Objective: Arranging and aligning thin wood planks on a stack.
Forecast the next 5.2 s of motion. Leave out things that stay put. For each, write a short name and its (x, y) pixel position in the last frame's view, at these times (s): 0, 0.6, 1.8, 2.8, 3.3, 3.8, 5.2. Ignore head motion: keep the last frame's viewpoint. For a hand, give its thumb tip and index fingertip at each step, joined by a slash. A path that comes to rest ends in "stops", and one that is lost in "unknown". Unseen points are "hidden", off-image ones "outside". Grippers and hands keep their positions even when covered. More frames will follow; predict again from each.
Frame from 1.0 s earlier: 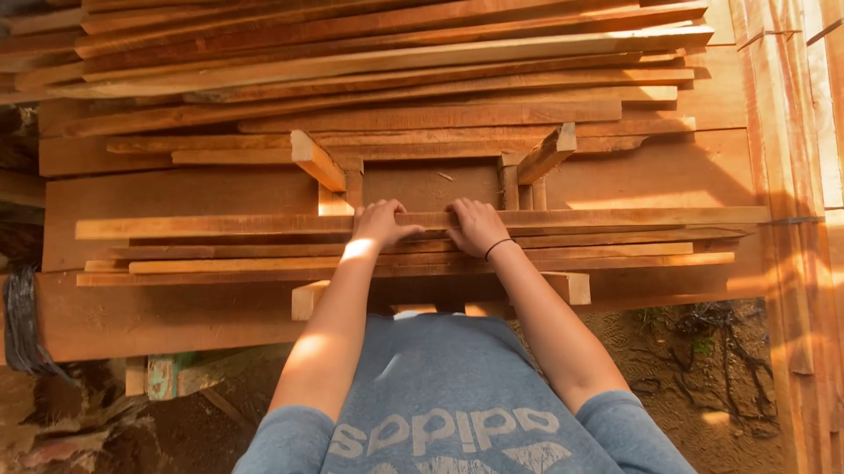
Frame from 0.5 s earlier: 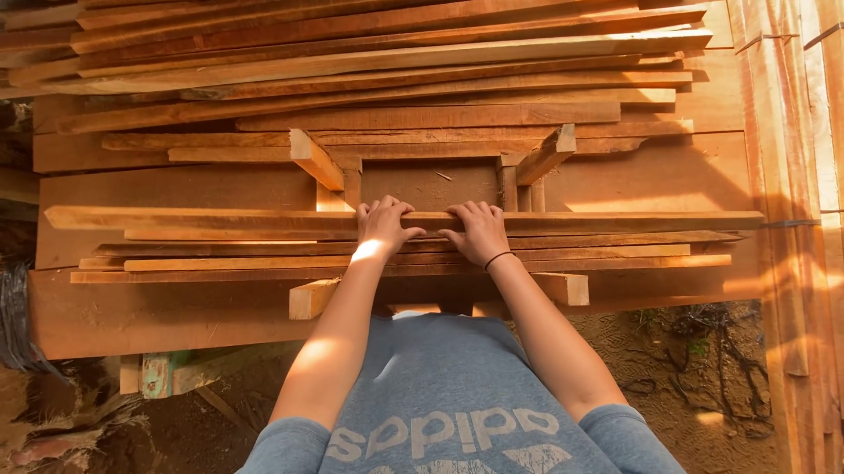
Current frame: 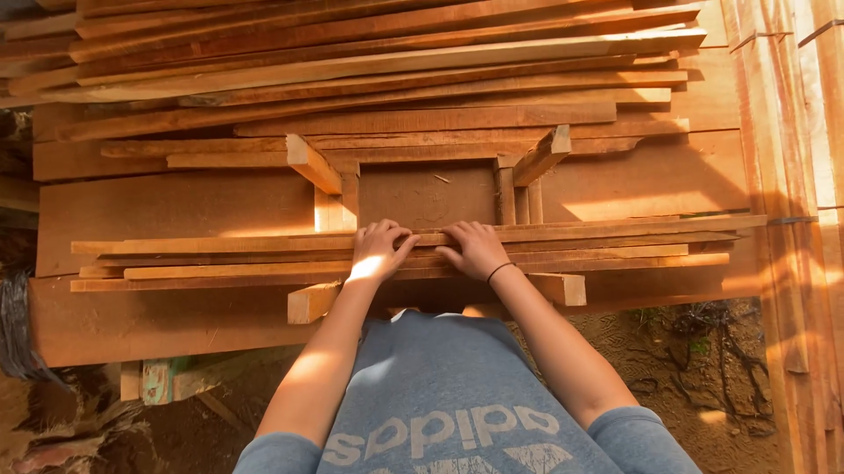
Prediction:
long thin wooden plank: (422, 237) (420, 241) (429, 201) stops
shorter thin wooden plank: (412, 239) (412, 239) (412, 239) (406, 238) (409, 236) (408, 231) (407, 270)
left hand: (416, 241)/(409, 236) (415, 251)/(401, 235) (399, 217)/(390, 222) (395, 229)/(387, 239) (398, 225)/(391, 232) (398, 225)/(389, 221) (396, 214)/(384, 191)
right hand: (441, 249)/(444, 230) (433, 251)/(444, 234) (446, 211)/(454, 215) (439, 229)/(455, 226) (439, 228)/(455, 229) (436, 235)/(451, 216) (450, 203)/(467, 180)

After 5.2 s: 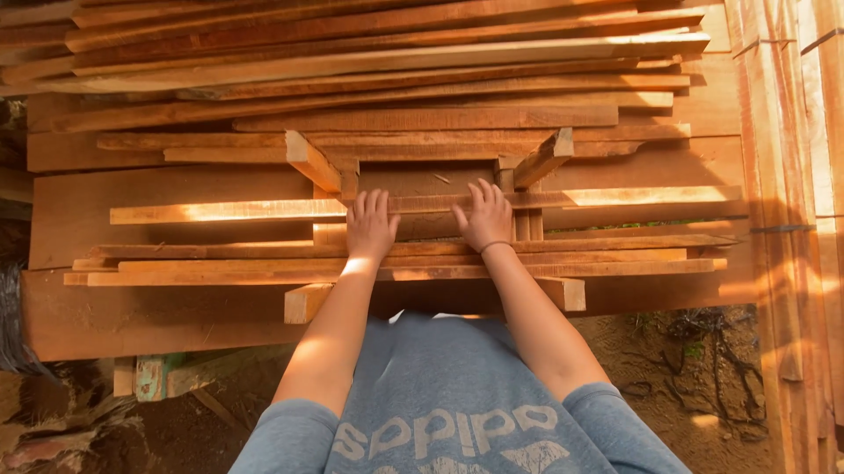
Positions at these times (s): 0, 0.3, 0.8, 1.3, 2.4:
long thin wooden plank: (427, 204) (426, 224) (427, 234) (425, 232) (424, 223)
shorter thin wooden plank: (409, 273) (409, 273) (409, 273) (409, 273) (402, 255)
left hand: (399, 218)/(386, 195) (399, 221)/(382, 223) (387, 225)/(380, 231) (394, 223)/(384, 235) (416, 219)/(390, 217)
right hand: (453, 208)/(470, 185) (456, 219)/(475, 216) (453, 229)/(472, 234) (451, 225)/(470, 223) (438, 270)/(445, 235)

